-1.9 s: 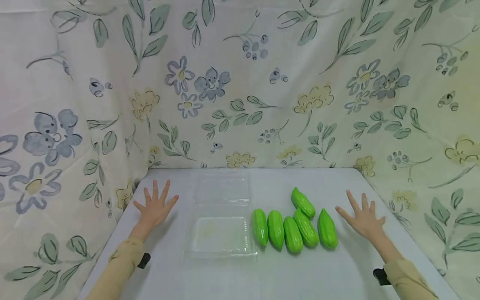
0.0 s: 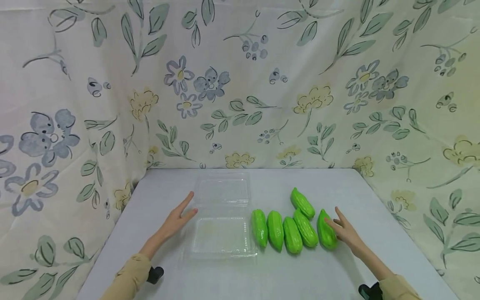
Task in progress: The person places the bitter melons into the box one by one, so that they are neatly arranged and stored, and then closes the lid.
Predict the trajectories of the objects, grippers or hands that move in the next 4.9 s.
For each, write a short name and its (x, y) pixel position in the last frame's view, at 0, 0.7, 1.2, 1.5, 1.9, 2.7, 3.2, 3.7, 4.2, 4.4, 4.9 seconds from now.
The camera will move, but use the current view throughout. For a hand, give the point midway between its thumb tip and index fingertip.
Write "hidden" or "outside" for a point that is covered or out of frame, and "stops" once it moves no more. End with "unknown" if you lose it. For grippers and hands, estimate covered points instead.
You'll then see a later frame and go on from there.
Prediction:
green bitter melon: (327, 230) (327, 230) (326, 230) (326, 231) (326, 231) (327, 227) (329, 223) (330, 217) (319, 214) (316, 214) (302, 213)
right hand: (332, 215) (332, 219) (330, 222) (330, 223) (330, 224) (332, 220) (334, 217) (335, 211) (324, 208) (321, 207) (306, 205)

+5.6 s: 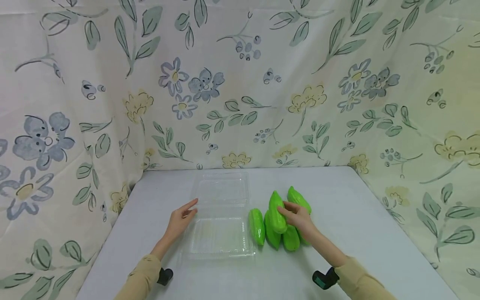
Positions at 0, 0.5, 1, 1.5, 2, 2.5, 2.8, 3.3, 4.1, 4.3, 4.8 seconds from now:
green bitter melon: (277, 213) (260, 215) (244, 217) (231, 219) (218, 225) (211, 229) (206, 231) (198, 231) stops
right hand: (280, 206) (262, 207) (245, 211) (231, 213) (219, 219) (212, 222) (207, 223) (200, 225) stops

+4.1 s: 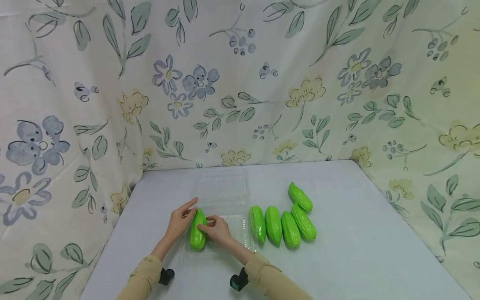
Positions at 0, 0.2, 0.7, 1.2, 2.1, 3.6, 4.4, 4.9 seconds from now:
right hand: (201, 225) (202, 224) (202, 225) (207, 224) (229, 218) (292, 205) (295, 214) (297, 215)

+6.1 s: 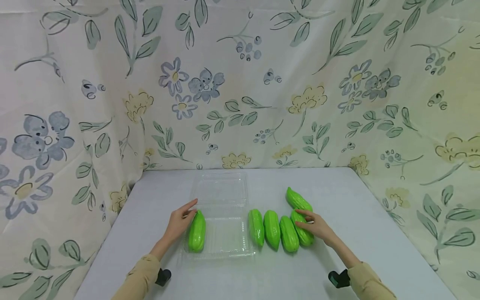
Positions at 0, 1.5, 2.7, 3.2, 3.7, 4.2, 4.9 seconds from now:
green bitter melon: (301, 227) (303, 224) (295, 215) (284, 216) (277, 214) (265, 217) (249, 219)
right hand: (296, 219) (300, 213) (296, 203) (286, 205) (278, 202) (266, 204) (249, 207)

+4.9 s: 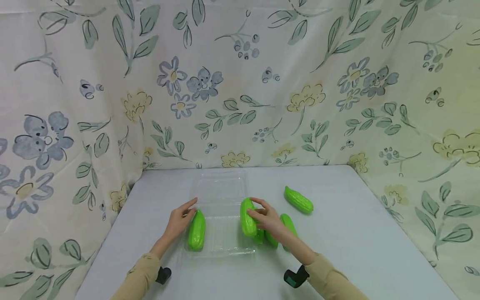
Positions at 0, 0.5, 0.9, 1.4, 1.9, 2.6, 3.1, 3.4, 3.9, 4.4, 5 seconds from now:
green bitter melon: (248, 217) (239, 218) (232, 220) (226, 224) (221, 229) (213, 231) stops
right hand: (248, 206) (238, 206) (232, 208) (226, 211) (220, 217) (210, 220) (209, 221) (210, 222) (213, 227) stops

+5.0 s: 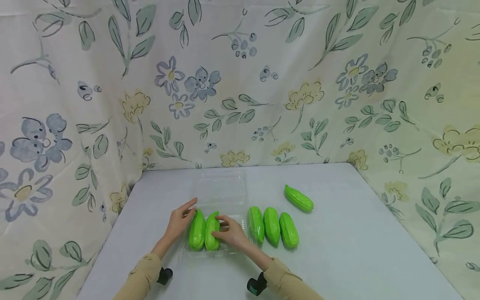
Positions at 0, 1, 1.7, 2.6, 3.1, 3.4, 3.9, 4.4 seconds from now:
right hand: (212, 228) (213, 225) (219, 223) (239, 217) (252, 213) (263, 210) (278, 209) (285, 207)

